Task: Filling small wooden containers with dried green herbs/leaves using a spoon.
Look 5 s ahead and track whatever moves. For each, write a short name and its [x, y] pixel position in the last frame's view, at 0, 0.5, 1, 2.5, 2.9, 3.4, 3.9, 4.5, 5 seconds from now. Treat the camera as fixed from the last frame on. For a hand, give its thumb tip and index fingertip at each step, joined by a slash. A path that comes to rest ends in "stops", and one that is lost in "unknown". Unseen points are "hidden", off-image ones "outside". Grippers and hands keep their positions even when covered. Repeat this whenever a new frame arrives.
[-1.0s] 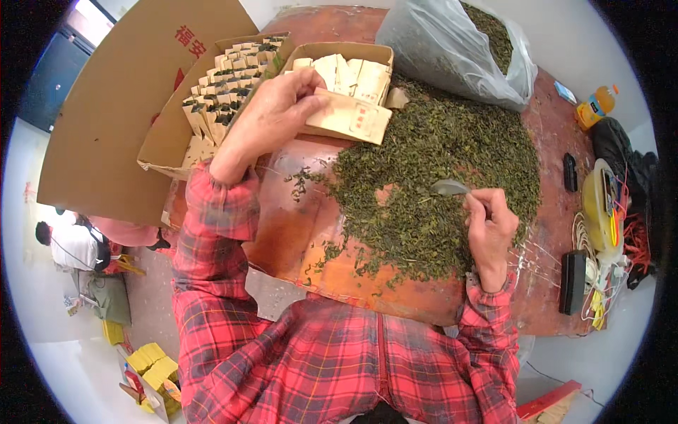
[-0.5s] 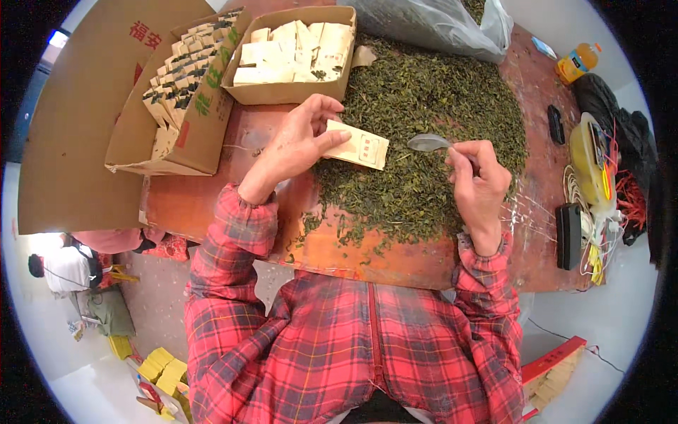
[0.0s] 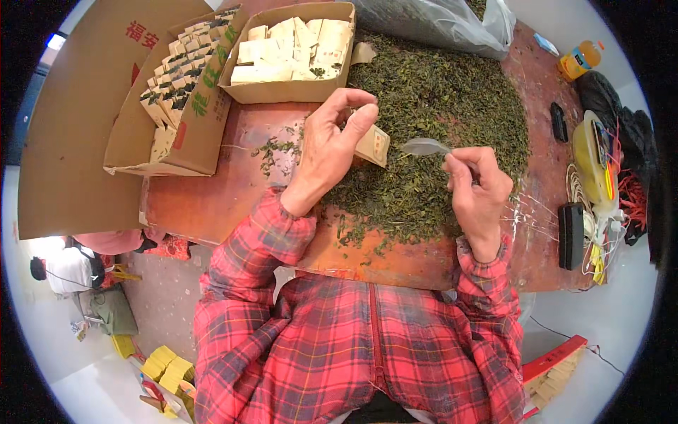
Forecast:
small tan paper packet: [366, 141] [383, 150] [384, 157] [391, 150] [393, 151] [397, 152] stops
metal spoon: [436, 148] [423, 163] [412, 170] [441, 154] [441, 155] [436, 157] [418, 159] [426, 155] [427, 155]
left hand: [376, 112]/[369, 104] [390, 117]/[405, 133] [392, 118]/[405, 133] [406, 194]/[403, 144] [409, 190]/[400, 143] [410, 188]/[397, 139] [409, 184]/[401, 144] stops
right hand: [454, 154]/[456, 153] [439, 170]/[443, 171] [430, 171]/[431, 173] [461, 164]/[467, 162] [461, 165]/[468, 166] [458, 166]/[458, 169] [438, 177]/[426, 171] [448, 178]/[442, 170] [450, 180]/[443, 172]

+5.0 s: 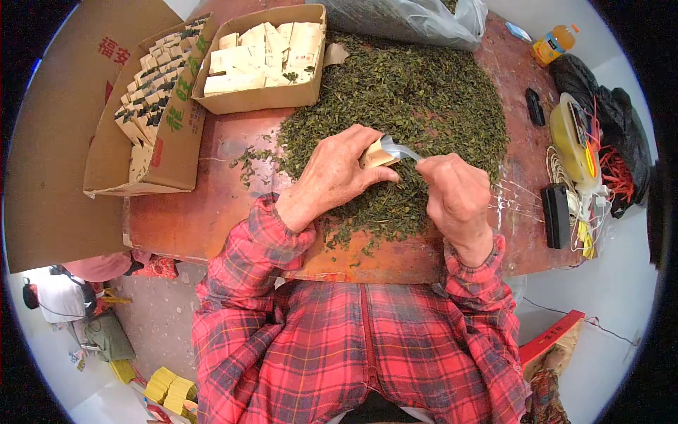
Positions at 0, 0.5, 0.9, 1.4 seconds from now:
metal spoon: [407, 152] [421, 152] [424, 158] [423, 152]
right hand: [431, 174]/[424, 167] [443, 167]/[441, 169] [439, 158]/[442, 162] [440, 147]/[440, 153]

